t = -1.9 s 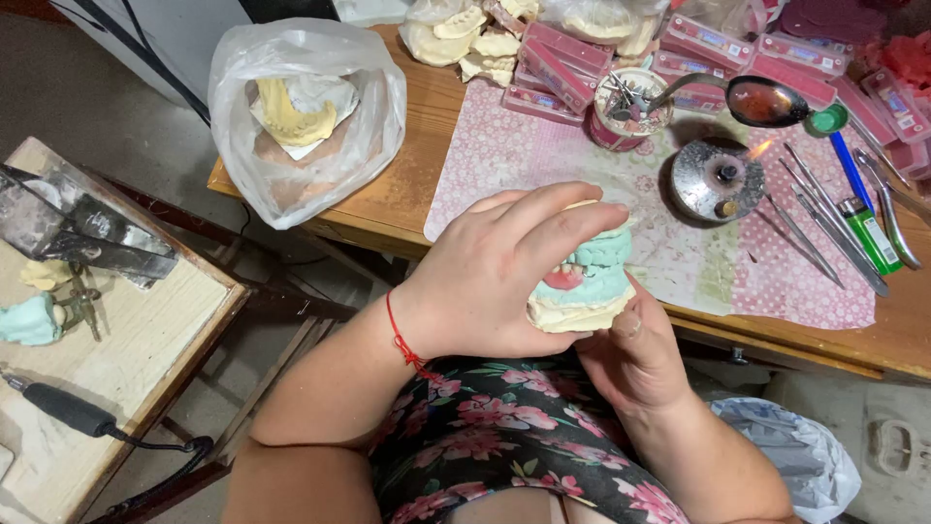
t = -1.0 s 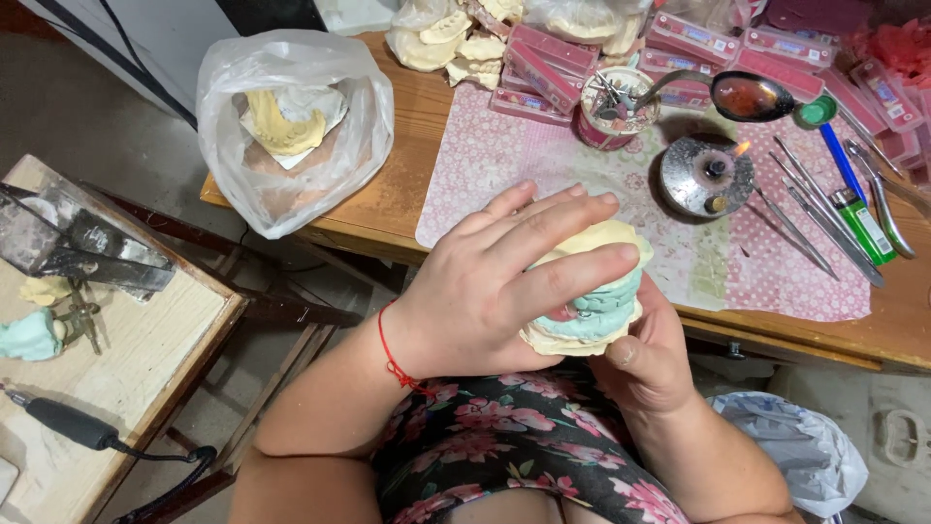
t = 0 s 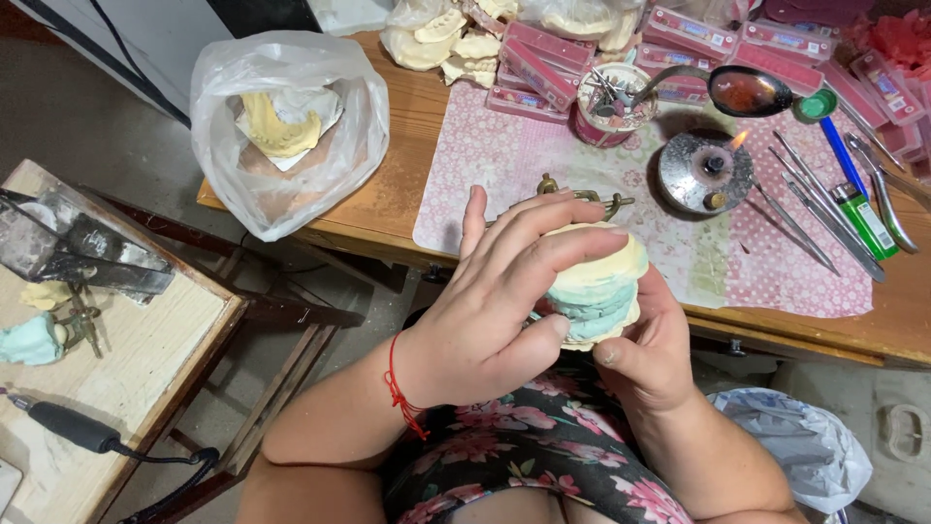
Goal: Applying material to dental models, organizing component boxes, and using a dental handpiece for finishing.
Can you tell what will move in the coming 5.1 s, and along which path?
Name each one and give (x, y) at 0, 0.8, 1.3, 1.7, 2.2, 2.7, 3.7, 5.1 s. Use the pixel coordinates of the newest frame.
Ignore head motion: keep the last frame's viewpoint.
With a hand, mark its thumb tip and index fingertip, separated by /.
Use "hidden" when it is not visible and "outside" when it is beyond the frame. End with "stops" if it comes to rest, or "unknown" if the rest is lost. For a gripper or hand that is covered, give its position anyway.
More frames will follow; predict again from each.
dental articulator with green and cream casts: (589, 285) (592, 279) (586, 275) (578, 224) (589, 206) (585, 202) stops
metal wax spatula: (797, 229) (797, 229) (797, 229) (797, 229) (792, 220) (823, 198) stops
left hand: (548, 321)/(615, 250) (549, 284)/(607, 218) (533, 288)/(625, 193) (557, 222)/(556, 132) (563, 198)/(561, 119) (560, 206)/(550, 120) (566, 207)/(546, 128) (576, 199)/(554, 126)
right hand: (604, 350)/(603, 248) (628, 328)/(586, 247) (634, 273)/(573, 253) (680, 226)/(647, 192) (817, 249)/(781, 239) (823, 191)/(800, 176) (844, 197)/(810, 190) (847, 196)/(812, 191)

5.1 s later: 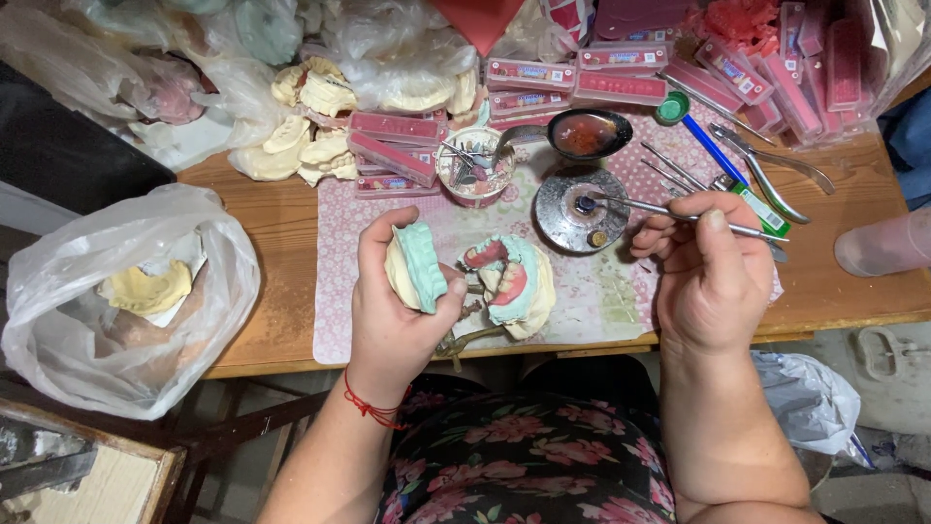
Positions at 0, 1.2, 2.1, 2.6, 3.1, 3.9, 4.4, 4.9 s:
metal wax spatula: (687, 218) (690, 230) (630, 304) (620, 296) (596, 320) stops
right hand: (709, 212)/(681, 208) (714, 221)/(681, 220) (659, 319)/(620, 308) (652, 316)/(611, 300) (605, 359)/(579, 323) (622, 353)/(589, 318) (618, 358)/(580, 323) (616, 354)/(581, 316)

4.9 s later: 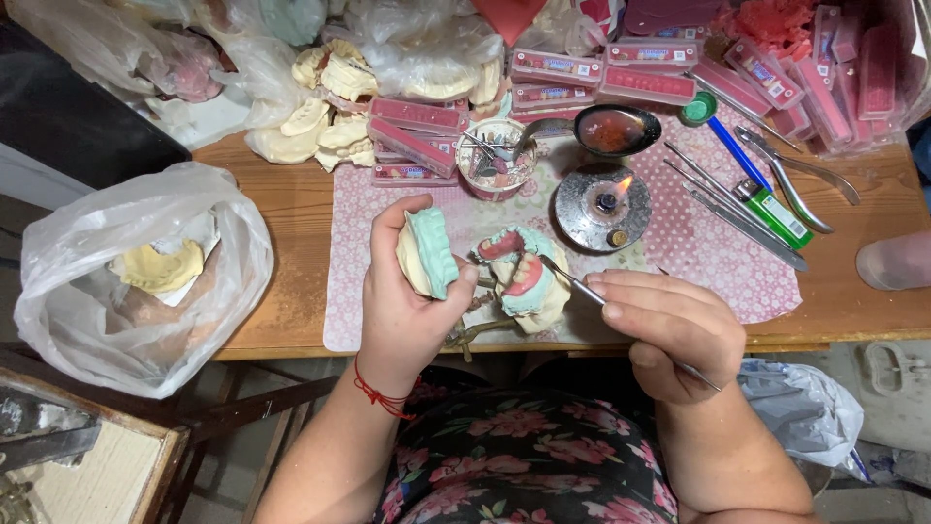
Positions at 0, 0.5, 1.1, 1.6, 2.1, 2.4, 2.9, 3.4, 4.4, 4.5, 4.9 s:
dental articulator with green and cream casts: (480, 269) (479, 269) (479, 269) (479, 270) (470, 292) (450, 307) (428, 302) (436, 303) (472, 279) (468, 279) (459, 273)
metal wax spatula: (626, 320) (622, 319) (630, 320) (623, 325) (651, 282) (683, 276) (714, 233) (749, 212) (709, 218) (723, 244) (643, 284)
left hand: (463, 271)/(422, 203) (462, 270)/(421, 204) (455, 271)/(414, 205) (458, 271)/(419, 204) (458, 292)/(414, 219) (446, 294)/(402, 226) (435, 326)/(399, 239) (449, 335)/(438, 281) (486, 261)/(457, 197) (479, 253)/(454, 200) (479, 251)/(456, 200)
right hand: (638, 358)/(602, 317) (629, 355)/(594, 316) (646, 354)/(611, 318) (640, 365)/(602, 325) (623, 301)/(623, 282) (668, 285)/(668, 242) (725, 227)/(702, 218) (757, 201)/(733, 199) (747, 210)/(720, 213) (748, 232)/(716, 234) (670, 291)/(646, 282)

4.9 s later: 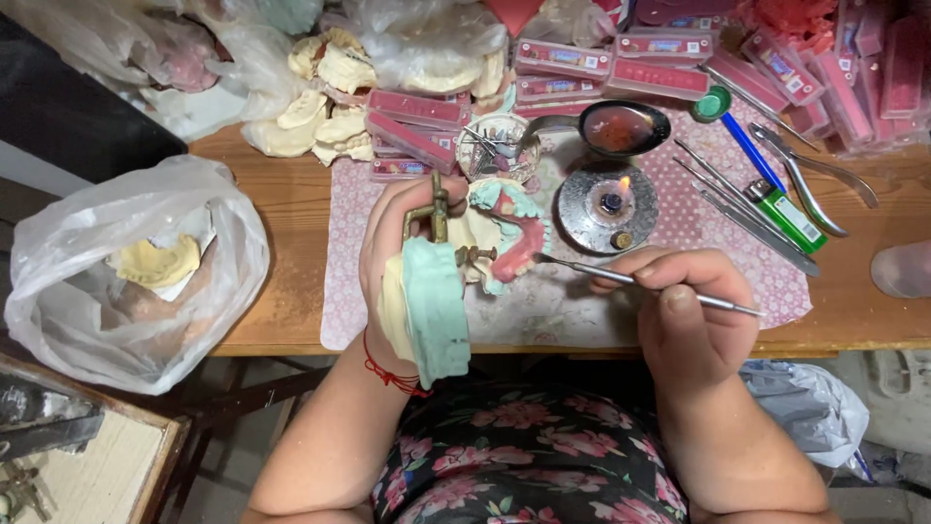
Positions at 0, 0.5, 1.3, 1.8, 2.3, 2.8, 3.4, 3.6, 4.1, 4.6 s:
dental articulator with green and cream casts: (455, 269) (450, 259) (442, 252) (442, 252) (443, 255) (443, 259) (453, 284) (447, 285) (447, 277) (448, 275)
metal wax spatula: (647, 284) (637, 300) (646, 297) (640, 294) (620, 305) (689, 242) (741, 204) (659, 275) (623, 292) (616, 303)
left hand: (477, 247)/(454, 193) (463, 247)/(453, 188) (450, 257)/(437, 183) (444, 255)/(430, 184) (444, 261)/(435, 181) (453, 252)/(439, 184) (468, 268)/(445, 213) (447, 246)/(442, 214) (439, 245)/(439, 203) (443, 242)/(440, 202)
right hand: (675, 292)/(650, 281) (657, 311)/(634, 301) (666, 320)/(638, 300) (663, 307)/(632, 288) (642, 322)/(608, 305) (723, 255)/(692, 238) (761, 199)/(727, 185) (685, 286)/(650, 270) (642, 310)/(612, 288) (629, 322)/(601, 300)

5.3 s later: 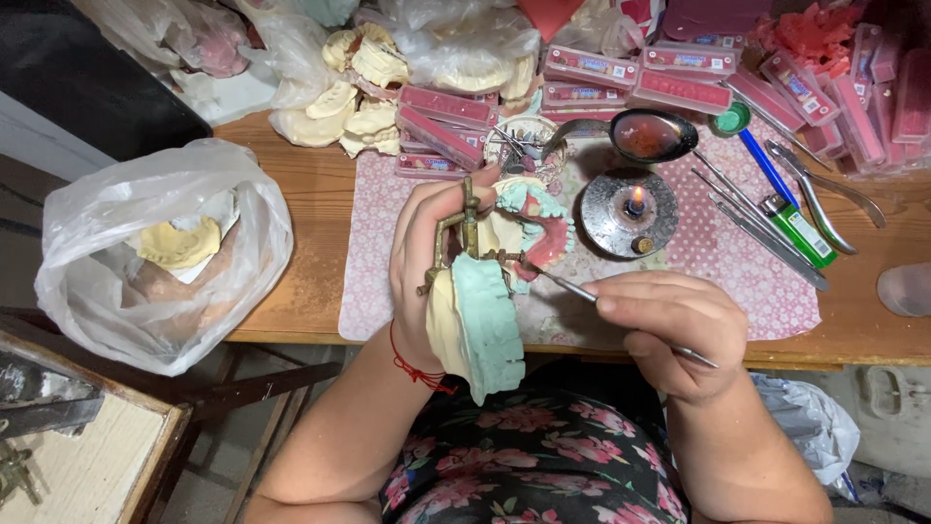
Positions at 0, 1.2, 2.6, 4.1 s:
dental articulator with green and cream casts: (490, 271) (469, 261) (471, 209) (504, 294)
metal wax spatula: (618, 313) (774, 228) (718, 243) (731, 249)
left hand: (493, 242)/(482, 197) (480, 267)/(468, 180) (473, 212)/(487, 177) (515, 258)/(528, 238)
right hand: (631, 336)/(605, 309) (778, 226)/(776, 221) (724, 252)/(729, 236) (517, 367)/(542, 238)

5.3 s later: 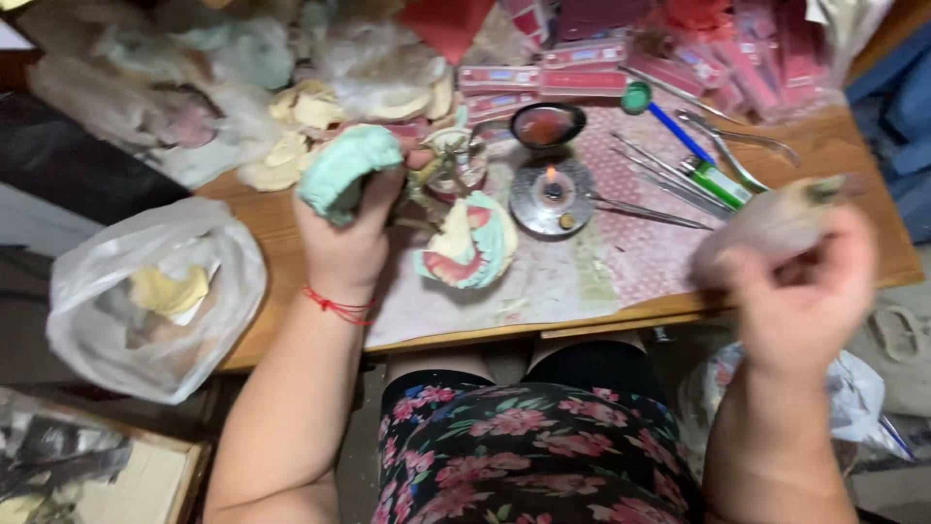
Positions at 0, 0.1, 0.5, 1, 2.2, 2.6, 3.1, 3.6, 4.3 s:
dental articulator with green and cream casts: (416, 201) (410, 206) (398, 202) (398, 201) (399, 240) (405, 240) stops
pinkish plastic torch bottle: (764, 233) (647, 269) (522, 298) (518, 301) (836, 211) stops
flat steel scalpel: (698, 196) (698, 196) (698, 196) (698, 196) (698, 196) (679, 187) (540, 276) (476, 269) (489, 278)
left hand: (397, 164)/(400, 149) (394, 171)/(400, 160) (383, 167)/(380, 151) (380, 163)/(388, 155) (386, 208)/(378, 193) (394, 210)/(389, 197) (398, 209)/(399, 197) stops
right hand: (727, 253)/(802, 216) (622, 317)/(658, 257) (509, 340)/(538, 262) (509, 343)/(535, 265) (707, 210)/(709, 214) (711, 211)/(697, 191) (594, 302)/(550, 280) (532, 287)/(511, 289) (537, 315)/(513, 287)

